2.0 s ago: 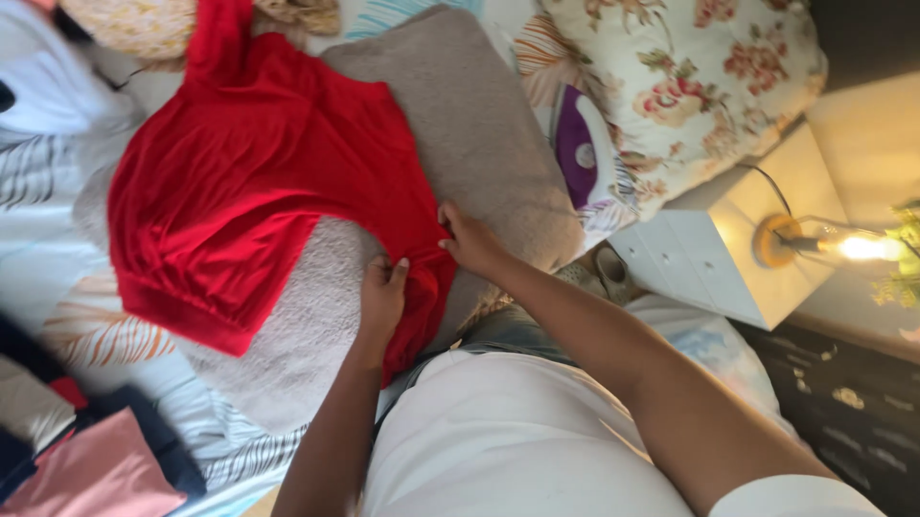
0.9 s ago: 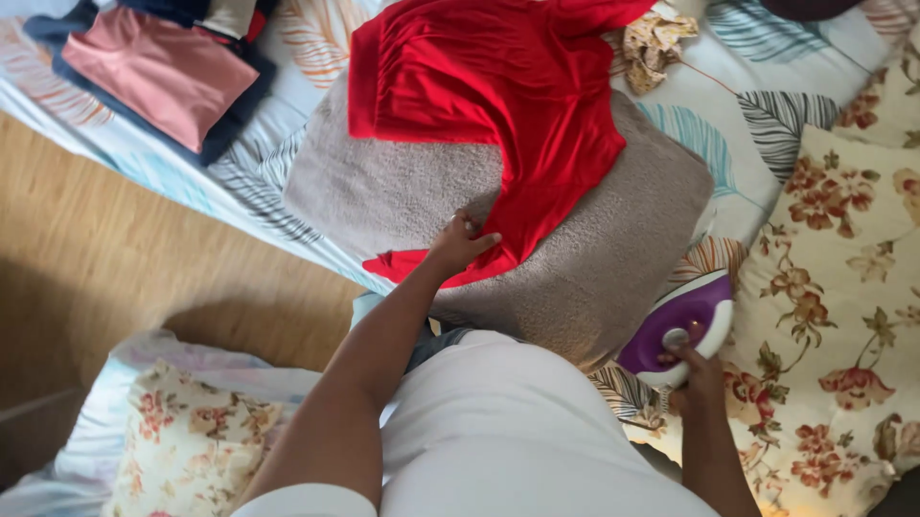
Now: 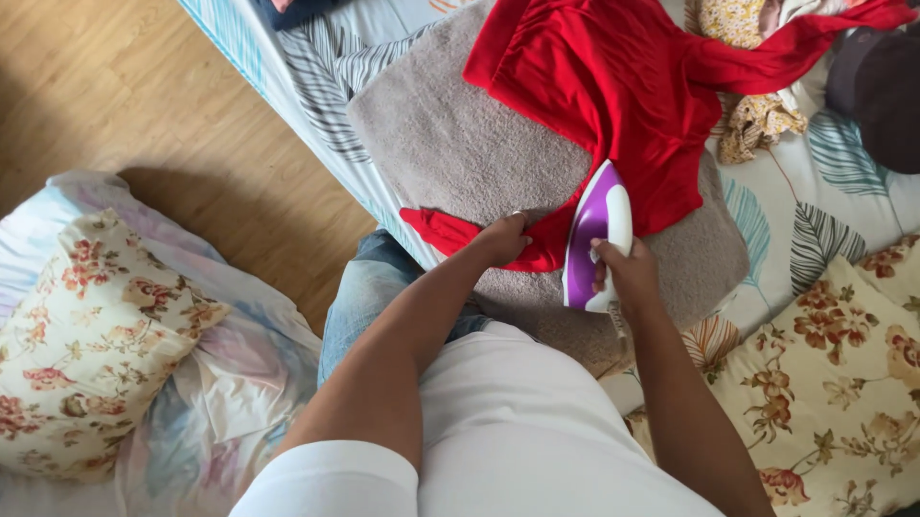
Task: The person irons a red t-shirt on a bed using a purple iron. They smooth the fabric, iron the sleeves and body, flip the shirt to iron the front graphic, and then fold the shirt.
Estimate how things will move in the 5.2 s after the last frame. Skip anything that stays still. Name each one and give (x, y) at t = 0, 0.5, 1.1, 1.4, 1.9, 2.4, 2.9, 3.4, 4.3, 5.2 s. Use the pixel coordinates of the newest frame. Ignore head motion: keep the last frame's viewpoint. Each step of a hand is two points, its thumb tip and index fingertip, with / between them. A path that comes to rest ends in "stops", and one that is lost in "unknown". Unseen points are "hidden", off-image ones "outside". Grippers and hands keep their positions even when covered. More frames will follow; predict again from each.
red long-sleeved shirt with yellow graphic: (621, 75) (619, 78) (618, 77) (617, 74) (618, 74) (616, 73) (614, 73) (615, 76) (618, 80) (629, 111)
purple and white iron: (598, 240) (584, 255) (606, 256) (582, 273) (571, 268) (567, 271) (605, 268) (579, 247) (692, 368) (650, 419)
left hand: (531, 239)/(531, 228) (537, 239)/(534, 230) (535, 233)/(532, 225) (534, 232)/(532, 224) (537, 230)/(535, 220) (537, 229)/(535, 221) (535, 229)/(533, 221) (536, 229)/(534, 221) (551, 248)/(540, 228) (580, 252)/(582, 224)
right hand: (597, 240)/(605, 248) (584, 260)/(592, 266) (610, 263)/(616, 266) (588, 283)/(594, 285) (580, 282)/(586, 284) (574, 290)/(583, 288) (613, 279)/(619, 287) (585, 257)/(590, 256) (693, 358)/(699, 367) (652, 225)/(658, 222)

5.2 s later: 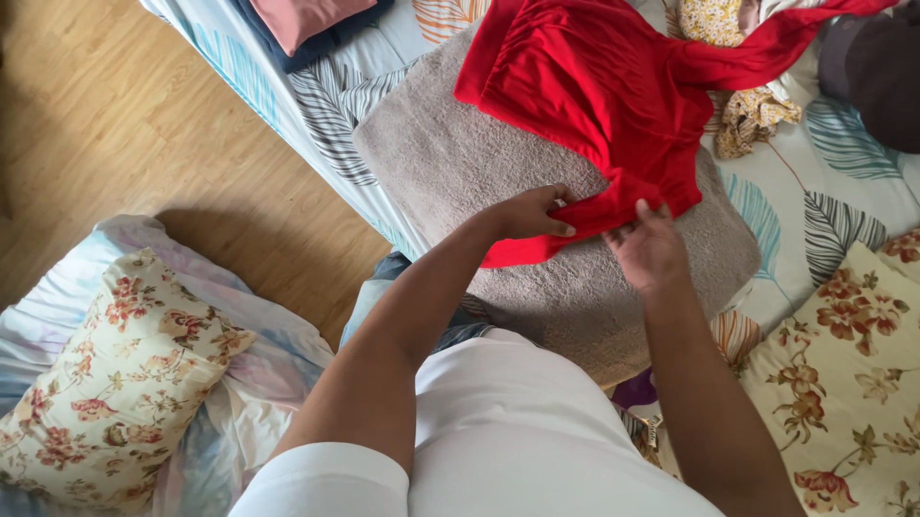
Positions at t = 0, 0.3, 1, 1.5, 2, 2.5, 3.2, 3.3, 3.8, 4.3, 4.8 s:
purple and white iron: (635, 391) (635, 391) (635, 391) (635, 391) (635, 391) (677, 355) (422, 194) (419, 191) (560, 213) (492, 223) (611, 244)
left hand: (572, 232)/(575, 205) (521, 223)/(514, 201) (517, 227)/(514, 225) (475, 201)/(476, 163) (452, 188)/(443, 173) (447, 185)/(446, 172) (457, 188)/(457, 186) (457, 188)/(455, 187) (451, 189)/(450, 186) (445, 189)/(444, 190) (438, 187)/(437, 186)
right hand: (643, 199)/(649, 195) (662, 202)/(678, 197) (636, 217)/(631, 225) (635, 230)/(648, 223) (702, 329)/(736, 336) (692, 379)/(705, 383) (495, 241)/(512, 231) (488, 237)/(506, 232) (600, 245)/(617, 246) (512, 251)/(530, 232) (606, 258)/(625, 248)

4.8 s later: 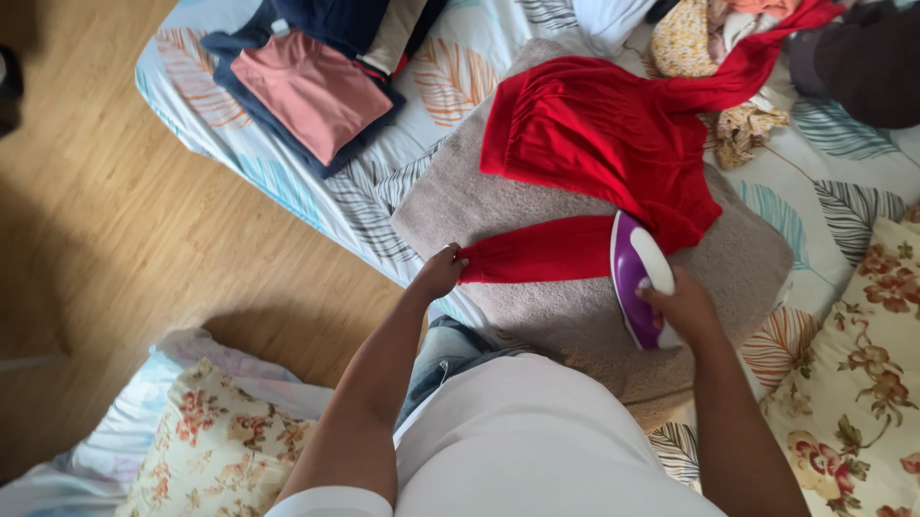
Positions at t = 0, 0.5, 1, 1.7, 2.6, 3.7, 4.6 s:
red long-sleeved shirt with yellow graphic: (604, 141) (622, 155) (634, 159) (643, 172) (620, 220) (592, 277) (630, 212)
purple and white iron: (641, 281) (768, 405) (729, 401) (781, 398) stops
left hand: (466, 259)/(464, 258) (495, 205)/(507, 200) (533, 210)/(546, 221) (629, 329)/(651, 244) (648, 289)/(620, 245) (590, 252)/(595, 218) (576, 149)/(614, 119)
right hand: (640, 293)/(655, 279) (761, 396)/(790, 386) (735, 374)/(775, 391) (721, 303)/(695, 309) (655, 268)/(655, 256) (639, 313)/(625, 293) (697, 256)/(697, 240)

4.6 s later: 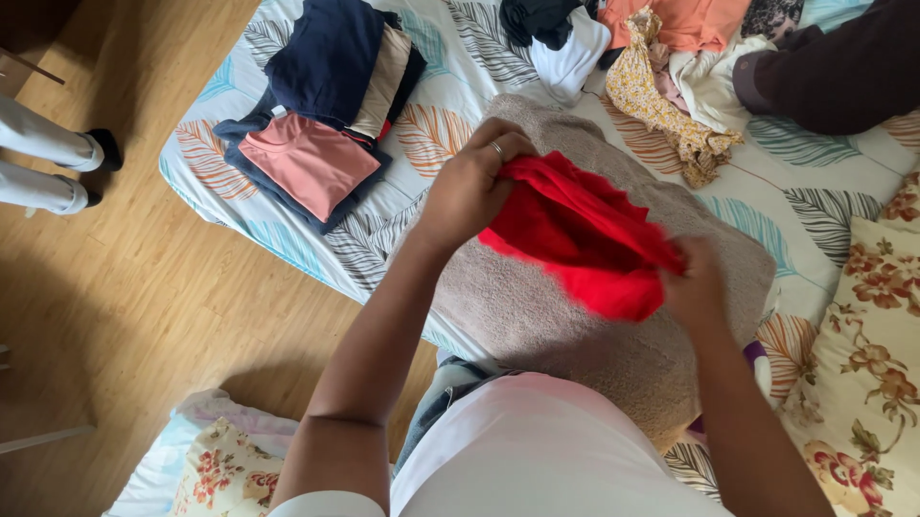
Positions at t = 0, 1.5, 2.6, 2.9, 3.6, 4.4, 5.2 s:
red long-sleeved shirt with yellow graphic: (582, 233) (579, 311) (589, 308) (599, 320) (574, 331) (678, 133) (604, 236)
left hand: (510, 183)/(534, 155) (542, 314)/(565, 294) (611, 306)/(600, 294) (615, 344)/(637, 323) (496, 365)/(501, 331) (528, 128)/(526, 120) (469, 260)/(481, 247)
right hand: (663, 266)/(661, 251) (602, 336)/(596, 303) (596, 314)/(588, 306) (594, 320)/(621, 275) (656, 431)/(649, 429) (768, 258)/(771, 255) (657, 362)/(669, 338)

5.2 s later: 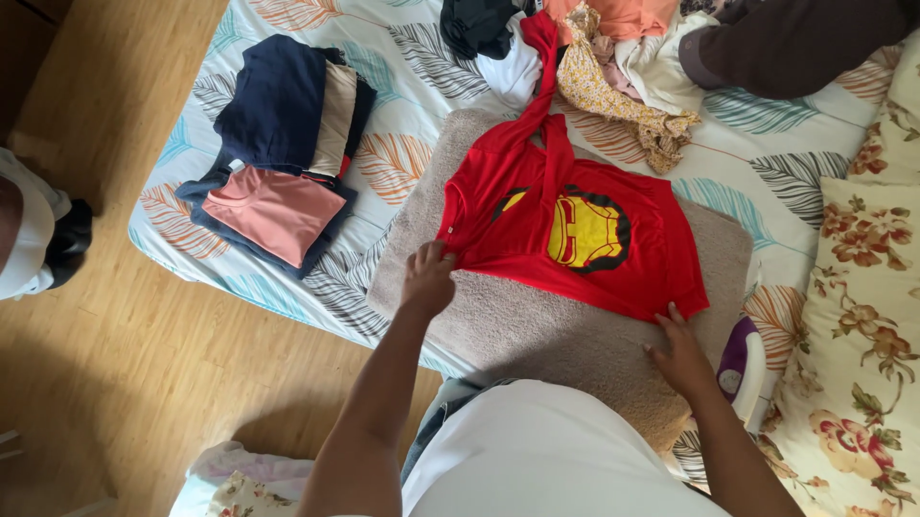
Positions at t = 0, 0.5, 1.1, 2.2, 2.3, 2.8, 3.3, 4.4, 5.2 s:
red long-sleeved shirt with yellow graphic: (572, 227) (570, 230) (571, 234) (565, 231) (564, 231) (554, 228) (533, 229) (533, 231) (541, 227)
purple and white iron: (739, 371) (739, 371) (739, 371) (739, 371) (739, 371) (739, 371) (691, 356) (388, 312) (598, 344)
left hand: (441, 277)/(451, 260) (511, 270)/(519, 258) (529, 309)/(502, 258) (548, 323)/(543, 298) (544, 331)/(542, 325) (453, 347)/(444, 345) (435, 299)/(411, 289) (429, 293)/(428, 291) (427, 293)/(422, 290)
right hand: (648, 344)/(657, 316) (645, 340)/(654, 315) (646, 339)/(656, 313) (669, 312)/(675, 302) (671, 311)/(678, 302) (696, 315)/(697, 313) (706, 369)/(712, 372) (466, 310)/(489, 302) (641, 337)/(664, 349)

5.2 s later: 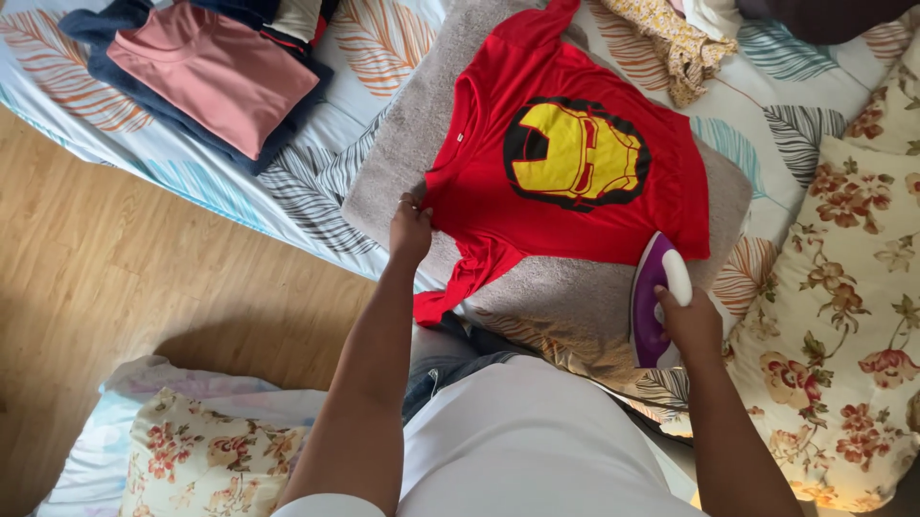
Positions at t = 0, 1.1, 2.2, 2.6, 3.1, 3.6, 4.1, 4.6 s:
red long-sleeved shirt with yellow graphic: (572, 158) (571, 161) (565, 164) (568, 162) (575, 163) (571, 167) (573, 197) (570, 146)
purple and white iron: (660, 300) (664, 279) (682, 275) (748, 328) (737, 336) (799, 347) stops
left hand: (429, 211)/(423, 207) (421, 215)/(414, 210) (415, 215)/(411, 213) (429, 199)/(405, 189) (521, 229)/(500, 218) (660, 260)/(621, 286) (649, 306)/(652, 295) (561, 140)/(538, 146)
right hand: (657, 292)/(672, 307) (654, 269)/(663, 281) (672, 263)/(675, 279) (750, 309)/(744, 318) (729, 279)/(767, 274) (676, 250)/(665, 240) (669, 218)/(610, 225) (703, 136)/(699, 131)

